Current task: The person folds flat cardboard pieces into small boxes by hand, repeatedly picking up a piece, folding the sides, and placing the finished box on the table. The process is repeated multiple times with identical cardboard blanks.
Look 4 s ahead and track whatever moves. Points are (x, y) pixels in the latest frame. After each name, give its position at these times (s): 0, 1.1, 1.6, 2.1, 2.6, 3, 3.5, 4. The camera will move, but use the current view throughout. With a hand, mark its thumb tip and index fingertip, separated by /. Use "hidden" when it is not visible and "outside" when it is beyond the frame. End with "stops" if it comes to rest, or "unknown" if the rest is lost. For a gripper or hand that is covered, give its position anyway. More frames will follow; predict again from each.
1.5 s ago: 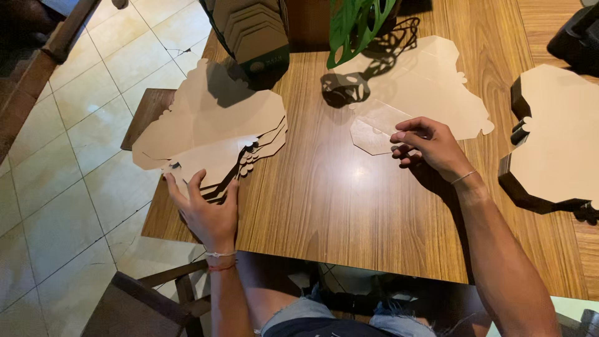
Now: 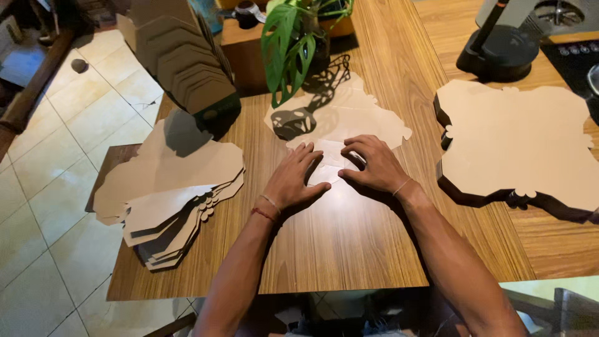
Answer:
die-cut cardboard box blank: (337, 126) (321, 137) (324, 138) (325, 152) (325, 152) (327, 152) (328, 152) (322, 151)
left hand: (330, 187)/(323, 152) (300, 169)/(307, 162) (295, 176)/(304, 160) (315, 174)/(296, 165) (322, 180)/(297, 166) (313, 165)/(295, 165) (306, 163)/(288, 158) (303, 175)/(285, 169)
right hand: (339, 174)/(343, 154) (347, 172)/(351, 164) (358, 169)/(344, 155) (337, 174)/(356, 165) (339, 177)/(356, 164) (357, 176)/(367, 159) (365, 186)/(378, 166) (360, 163)/(371, 161)

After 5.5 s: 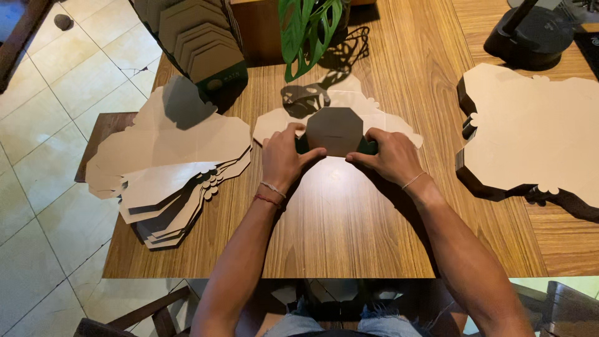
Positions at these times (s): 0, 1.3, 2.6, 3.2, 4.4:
left hand: (326, 153)/(302, 129) (319, 145)/(320, 146) (327, 153)/(308, 164) (321, 166)/(303, 148) (313, 145)/(297, 141)
right hand: (350, 158)/(368, 145) (367, 142)/(353, 126) (353, 157)/(377, 157) (357, 165)/(380, 144) (384, 167)/(391, 154)

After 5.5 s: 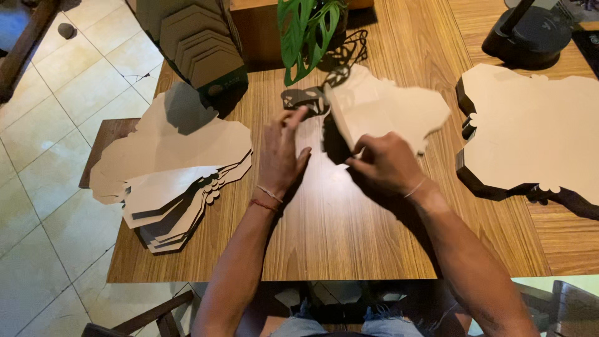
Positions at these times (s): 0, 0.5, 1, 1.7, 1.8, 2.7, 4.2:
die-cut cardboard box blank: (384, 112) (351, 123) (341, 128) (340, 135) (340, 135) (343, 132) (350, 124)
left hand: (307, 145)/(302, 105) (314, 146)/(315, 142) (308, 160)/(315, 145) (335, 165)/(306, 166) (338, 168)/(308, 163) (314, 156)/(298, 151) (323, 147)/(326, 121)
right hand: (351, 163)/(356, 154) (375, 154)/(364, 140) (375, 153)/(362, 143) (353, 163)/(373, 146) (339, 171)/(369, 145) (379, 168)/(385, 151) (350, 166)/(345, 154)

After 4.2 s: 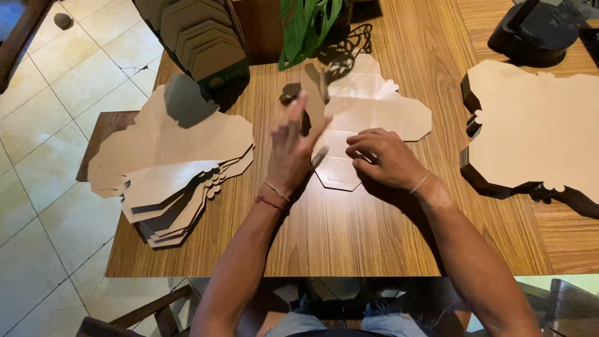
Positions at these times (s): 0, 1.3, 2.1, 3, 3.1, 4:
die-cut cardboard box blank: (354, 120) (346, 117) (346, 128) (350, 125) (345, 122) (331, 114)
left hand: (326, 143)/(330, 117) (317, 148)/(311, 153) (338, 163)/(311, 157) (318, 136)/(305, 125) (315, 145)/(301, 137) (281, 129)/(276, 102)
right hand: (353, 162)/(348, 150) (376, 150)/(379, 146) (361, 159)/(385, 146) (384, 156)/(400, 145) (380, 148)/(395, 146) (355, 166)/(358, 158)

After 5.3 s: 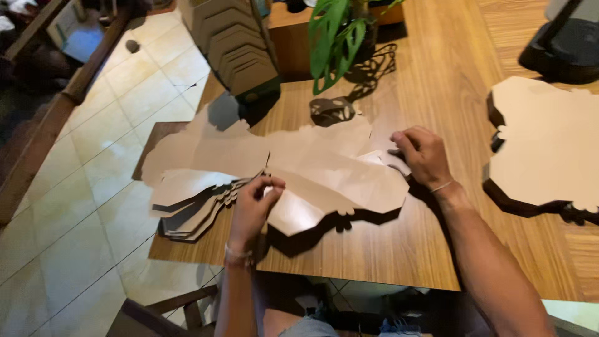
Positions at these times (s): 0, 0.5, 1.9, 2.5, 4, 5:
die-cut cardboard box blank: (332, 178) (314, 204) (207, 174) (250, 169) (215, 169) (215, 169)
pile of creased cardboard blanks: (206, 167) (206, 167) (210, 183) (254, 177) (217, 177) (217, 177)
left hand: (281, 189)/(283, 183) (256, 225)/(255, 211) (171, 199)/(151, 191) (228, 204)/(190, 196) (343, 151)/(333, 128) (334, 149)/(320, 130)
right hand: (394, 133)/(394, 140) (383, 147)/(388, 145) (384, 153)/(387, 148) (351, 183)/(351, 155) (464, 124)/(507, 111) (498, 132)/(528, 120)

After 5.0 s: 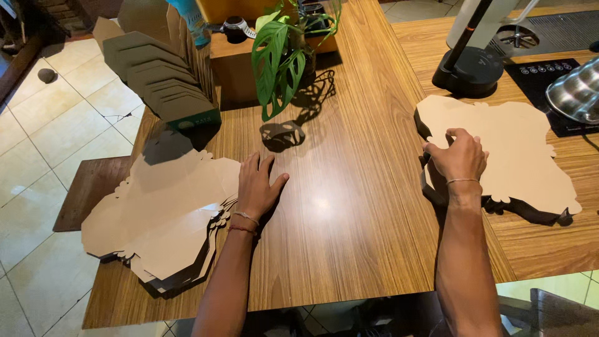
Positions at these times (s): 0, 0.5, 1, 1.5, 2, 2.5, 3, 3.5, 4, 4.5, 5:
die-cut cardboard box blank: (496, 154) (496, 154) (496, 154) (496, 154) (495, 151) (496, 146) (409, 113) (319, 150) (313, 148) stops
thick stack of flat cardboard blanks: (495, 159) (495, 159) (495, 159) (495, 159) (495, 159) (495, 159) (495, 159) (495, 159) (495, 159) (485, 154) (449, 131)
left hand: (288, 174)/(273, 156) (288, 174)/(273, 156) (285, 175)/(272, 158) (285, 176)/(273, 158) (288, 175)/(274, 158) (292, 174)/(277, 158) (286, 175)/(268, 156) (293, 180)/(296, 164) (293, 178)/(292, 164) stops
right hand: (428, 145)/(448, 133) (426, 145)/(450, 132) (426, 144)/(445, 134) (421, 194)/(444, 161) (428, 183)/(444, 166) (459, 165)/(465, 159) (399, 160)/(390, 150) (317, 206)/(321, 170) (505, 197)/(552, 158) (509, 215)/(531, 161) (451, 183)/(489, 143)

